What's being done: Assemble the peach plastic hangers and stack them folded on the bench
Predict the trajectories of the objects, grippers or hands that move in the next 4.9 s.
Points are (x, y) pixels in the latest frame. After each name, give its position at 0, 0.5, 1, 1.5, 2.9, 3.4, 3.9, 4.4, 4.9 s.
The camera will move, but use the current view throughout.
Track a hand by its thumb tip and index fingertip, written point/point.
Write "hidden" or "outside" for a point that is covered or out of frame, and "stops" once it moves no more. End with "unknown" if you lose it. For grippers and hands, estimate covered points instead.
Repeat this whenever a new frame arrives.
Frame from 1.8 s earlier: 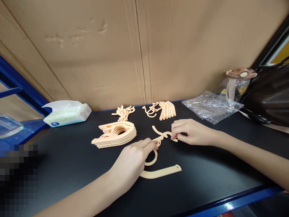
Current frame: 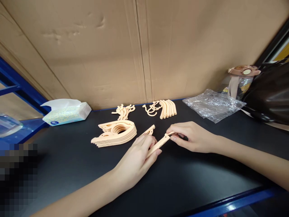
peach folding hanger: (154, 143) (155, 144) (155, 144) (156, 145) (160, 147) (161, 151) (163, 151) (160, 155) (163, 150)
peach hanger clip piece: (172, 133) (172, 134) (172, 135) (172, 138) (177, 139) (163, 138) (171, 139) (177, 151) (172, 138)
left hand: (157, 149)/(154, 153) (159, 150)/(159, 156) (159, 150)/(163, 151) (160, 151)/(162, 155) (161, 156)/(168, 155) (160, 158)/(170, 162) (160, 155)/(160, 135) (162, 158)/(157, 131) (149, 146)/(159, 136)
right hand: (171, 137)/(169, 139) (168, 141)/(170, 144) (168, 140)/(169, 147) (166, 142)/(175, 148) (168, 151)/(170, 135) (169, 156)/(164, 138) (181, 159)/(178, 142) (186, 159)/(174, 155) (180, 138)/(169, 142)

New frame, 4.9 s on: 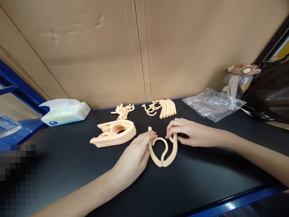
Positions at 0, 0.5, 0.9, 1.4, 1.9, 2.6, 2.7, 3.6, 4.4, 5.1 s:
peach folding hanger: (163, 149) (163, 151) (169, 154) (171, 160) (161, 142) (139, 125) (125, 122) (116, 125) (115, 126) (113, 127)
peach hanger clip piece: (172, 138) (169, 137) (165, 138) (161, 151) hidden hidden hidden hidden hidden hidden
left hand: (148, 146)/(158, 136) (148, 148)/(160, 141) (151, 153)/(162, 147) (168, 178)/(167, 139) (160, 157)/(156, 128) (138, 137)/(139, 113) (128, 132)/(128, 112) (116, 132)/(118, 117) (112, 139)/(116, 117) (99, 141)/(103, 111)
right hand: (179, 138)/(169, 142) (175, 138)/(166, 139) (171, 137)/(167, 135) (170, 144)/(168, 142) (170, 137)/(176, 142) (170, 123)/(168, 134) (168, 127)/(168, 136) (167, 136)/(168, 141) stops

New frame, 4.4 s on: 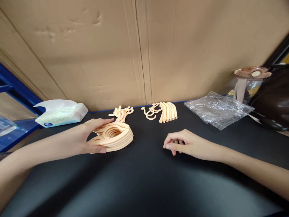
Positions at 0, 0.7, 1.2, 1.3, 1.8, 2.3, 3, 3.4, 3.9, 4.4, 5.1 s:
peach folding hanger: (111, 131) (109, 132) (109, 132) (109, 131) (100, 131) (98, 130) stops
stack of folded peach hangers: (114, 141) (114, 141) (114, 141) (107, 141) (100, 139) (98, 138) stops
left hand: (106, 145)/(112, 120) (92, 147)/(98, 114) (96, 143)/(91, 118) (97, 145)/(93, 119) (89, 141)/(90, 119) (76, 151)/(68, 112) (156, 153)/(152, 133) (153, 156)/(152, 134) (153, 156)/(151, 135) (153, 156)/(152, 135) (150, 152)/(144, 125)
right hand: (166, 146)/(167, 151) (166, 147)/(167, 153) (165, 148)/(166, 153) (165, 148)/(166, 152) (166, 148)/(166, 152) (166, 148)/(166, 153) (165, 152)/(156, 134) (165, 152)/(157, 136) (167, 110)/(170, 109) (160, 110)/(165, 102) (161, 137)/(155, 129)

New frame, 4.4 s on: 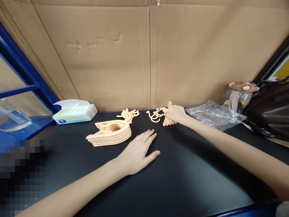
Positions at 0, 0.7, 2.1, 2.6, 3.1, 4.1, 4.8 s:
curved peach hanger arm: hidden (161, 139) (163, 147) (161, 147) (161, 143) (160, 142) (166, 151)
curved peach hanger arm: hidden (161, 133) (164, 143) (160, 143) (161, 141) (160, 139) (165, 147)
left hand: (159, 152)/(158, 135) (157, 149)/(152, 126) (158, 147)/(160, 146) (153, 147)/(157, 148) (154, 145)/(155, 147) (153, 144)/(155, 143) (155, 153)/(160, 150)
right hand: (164, 114)/(169, 107) (166, 136)/(162, 129) (158, 153)/(164, 144) (157, 147)/(164, 148) (159, 143)/(163, 142) (164, 143)/(156, 139) (150, 121)/(148, 121)

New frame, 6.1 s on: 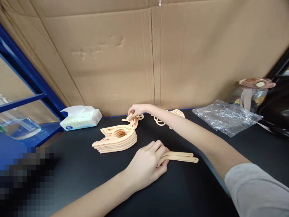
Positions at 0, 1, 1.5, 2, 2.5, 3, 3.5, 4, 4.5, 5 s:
pair of peach hanger clip pieces: (131, 118) (148, 103) (170, 133) (168, 135) (168, 138) stops
peach hanger hook: (159, 123) (159, 123) (159, 123) (159, 123) (159, 123) (159, 123) (159, 123) (159, 123) (158, 122) (179, 136)
left hand: (166, 160)/(170, 155) (166, 160)/(170, 155) (166, 150)/(168, 137) (158, 142)/(162, 140) (155, 143)/(160, 144) (162, 147)/(167, 143) (165, 151)/(167, 143) (164, 150)/(167, 145) stops
right hand: (130, 121)/(130, 120) (148, 101)/(154, 98) (173, 130)/(174, 127) (173, 130)/(167, 127) (171, 136)/(169, 135) (170, 136)/(168, 135) (170, 135)/(166, 135) (162, 125)/(162, 125) (161, 122)/(161, 126) (186, 138)/(187, 140)

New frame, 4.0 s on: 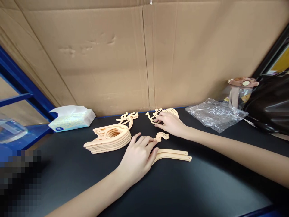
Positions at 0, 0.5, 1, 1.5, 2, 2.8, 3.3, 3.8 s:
peach hanger hook: (153, 122) (152, 120) (172, 134) (178, 142) (173, 148) (172, 138) (172, 132) (171, 134)
left hand: (157, 148)/(159, 143) (156, 148)/(159, 143) (156, 148)/(159, 144) (156, 147)/(159, 143) (156, 146)/(165, 138) (162, 151)/(162, 151) (163, 154)/(159, 156) (164, 157)/(160, 157)
right hand: (155, 124)/(156, 123) (154, 121)/(155, 124) (178, 136)/(179, 138) (189, 141)/(185, 144) (185, 147)/(184, 150) (171, 140)/(176, 146) (170, 130)/(175, 140) (169, 134)/(174, 141)

